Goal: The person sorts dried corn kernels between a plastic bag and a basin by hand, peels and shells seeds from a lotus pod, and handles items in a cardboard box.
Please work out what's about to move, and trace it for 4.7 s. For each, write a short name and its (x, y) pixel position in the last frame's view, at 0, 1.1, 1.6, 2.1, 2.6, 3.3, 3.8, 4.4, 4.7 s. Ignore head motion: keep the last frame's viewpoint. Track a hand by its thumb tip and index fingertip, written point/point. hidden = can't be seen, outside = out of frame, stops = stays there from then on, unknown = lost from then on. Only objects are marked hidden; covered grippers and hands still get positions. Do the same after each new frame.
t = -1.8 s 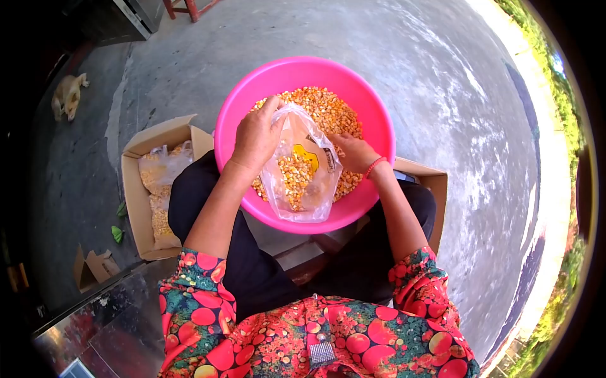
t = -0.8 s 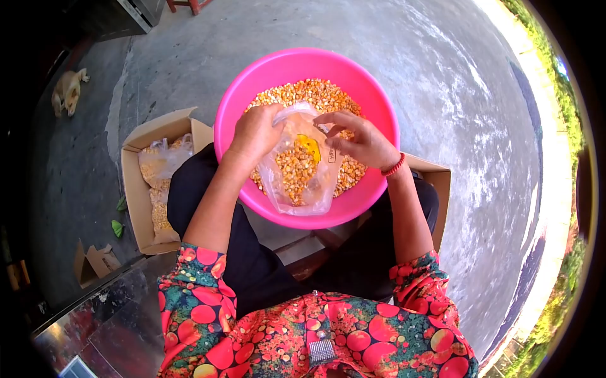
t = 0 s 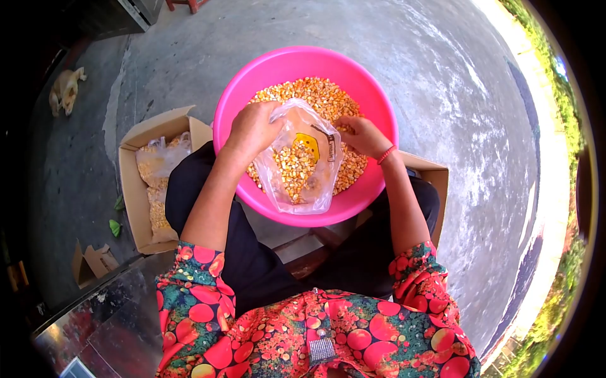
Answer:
clear plastic smiley-face bag with corn kernels: (298, 158) (298, 158) (297, 158) (297, 155) (318, 109) (308, 118) (318, 115) (321, 112) (326, 114)
left hand: (285, 119)/(279, 105) (284, 120)/(278, 108) (285, 121)/(281, 112) (288, 118)/(285, 114) (275, 77)/(285, 76) (284, 88)/(290, 85) (293, 92)/(303, 94) (274, 94)/(272, 87) (293, 95)/(290, 71)
right hand: (337, 142)/(335, 135) (326, 159)/(326, 154) (343, 121)/(337, 115) (331, 165)/(343, 165) (388, 88)/(377, 88) (334, 123)/(322, 95) (358, 114)/(354, 106) (309, 122)/(312, 103) (307, 122)/(310, 98)

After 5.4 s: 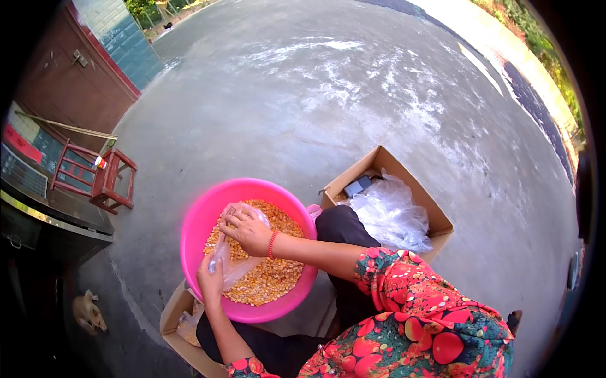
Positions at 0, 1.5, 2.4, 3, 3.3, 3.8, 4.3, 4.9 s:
left hand: (211, 259)/(210, 252) (239, 266)/(235, 258) (237, 268)/(237, 257) (205, 255)/(205, 246) (193, 257)/(191, 246) (189, 258)/(185, 248) (211, 260)/(209, 249) (194, 259)/(195, 253)
right hand: (239, 239)/(222, 227) (247, 247)/(235, 240) (250, 251)/(240, 246) (237, 239)/(224, 228) (241, 273)/(226, 264) (250, 265)/(246, 263) (237, 237)/(235, 234) (263, 193)/(255, 180)

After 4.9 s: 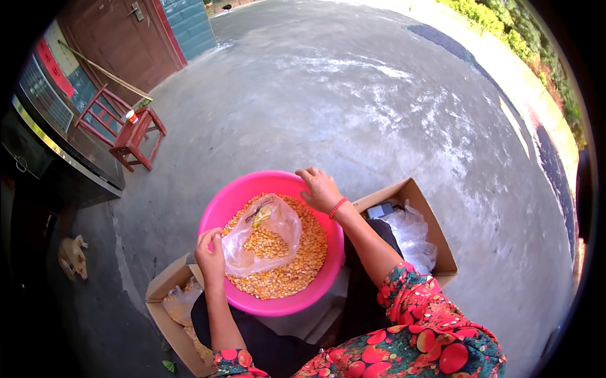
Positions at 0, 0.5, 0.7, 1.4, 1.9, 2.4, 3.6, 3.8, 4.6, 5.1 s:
left hand: (216, 236)/(219, 231) (95, 319)/(65, 273) outside/(89, 362) outside/(107, 376) outside (133, 280)/(117, 256) (243, 251)/(222, 228) (244, 254)/(224, 231) (239, 248)/(227, 237) (238, 249)/(228, 237)
right hand: (305, 191)/(300, 176) (316, 187)/(312, 179) (320, 179)/(317, 176) (312, 183)/(310, 180) (311, 184)/(308, 178) (306, 180)/(304, 171) (278, 217)/(277, 196) (278, 218)/(279, 201) (280, 223)/(280, 204) (281, 222)/(280, 205)

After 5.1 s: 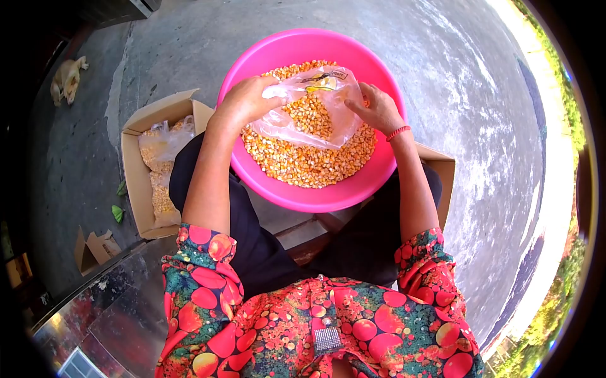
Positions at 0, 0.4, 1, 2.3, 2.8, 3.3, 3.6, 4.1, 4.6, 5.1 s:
clear plastic smiley-face bag with corn kernels: (306, 108) (306, 108) (306, 108) (324, 71) (322, 95) (310, 100) (321, 106) (347, 87) (322, 78) (302, 105)
right hand: (348, 103)/(354, 86) (348, 103)/(355, 86) (347, 102)/(355, 89) (394, 53)/(382, 43) (329, 83)/(342, 66) (307, 99)/(304, 96) (316, 94)/(318, 83) (366, 68)/(372, 47) (324, 109)/(312, 102) (271, 166)/(259, 155)

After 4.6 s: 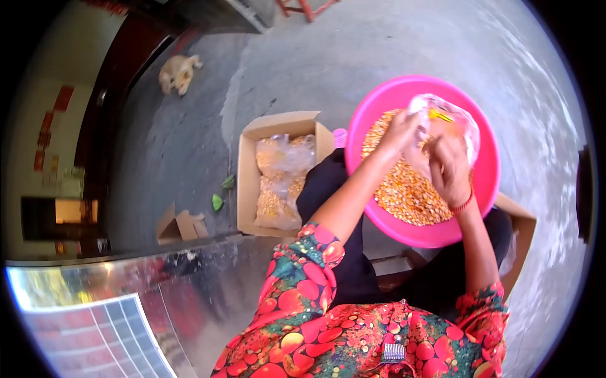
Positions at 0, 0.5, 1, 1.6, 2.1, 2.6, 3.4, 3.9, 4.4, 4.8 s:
clear plastic smiley-face bag with corn kernels: (441, 134) (440, 147) (439, 141) (436, 139) (436, 139) (437, 129) (438, 135) (438, 137) (440, 140) (439, 144)
left hand: (421, 112)/(426, 111) (428, 119)/(430, 120) (417, 107)/(425, 112) (412, 110)/(418, 109) (412, 111)/(419, 106) (411, 110)/(416, 109) (404, 102)/(412, 104) (414, 108)/(419, 109) (422, 118)/(426, 120) (424, 122)/(427, 121)
right hand: (437, 157)/(429, 150) (383, 197)/(374, 186) (392, 200)/(395, 196) (408, 199)/(409, 210) (441, 132)/(432, 124) (448, 127)/(461, 99) (407, 193)/(405, 187) (398, 210)/(399, 208) (411, 206)/(411, 203) (403, 217)/(407, 212)

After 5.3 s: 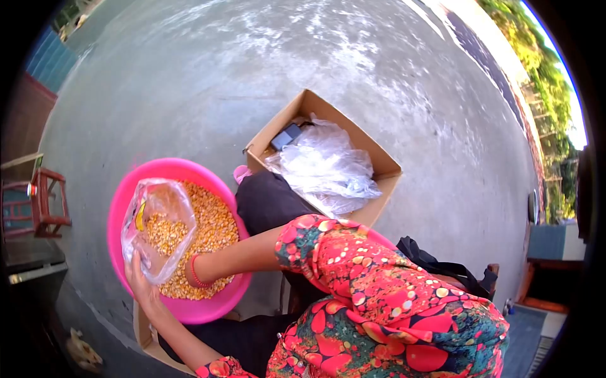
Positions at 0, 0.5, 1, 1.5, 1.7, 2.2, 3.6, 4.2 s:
clear plastic smiley-face bag with corn kernels: (158, 229) (165, 223) (166, 224) (168, 223) (165, 222) (168, 232) (170, 240) (170, 240)
left hand: (135, 252)/(135, 243) (152, 251)/(153, 245) (155, 251)/(155, 243) (160, 248)/(160, 240) (164, 248)/(163, 241) (173, 264)/(169, 254) (189, 368)/(179, 367) (197, 371)/(190, 373)
right hand: (208, 279)/(204, 277) (206, 282)/(200, 279) (207, 282)/(201, 279) (201, 286)/(196, 284) (202, 287)/(196, 286) (214, 285)/(207, 284) (211, 280)/(212, 277) (208, 279)/(207, 278)

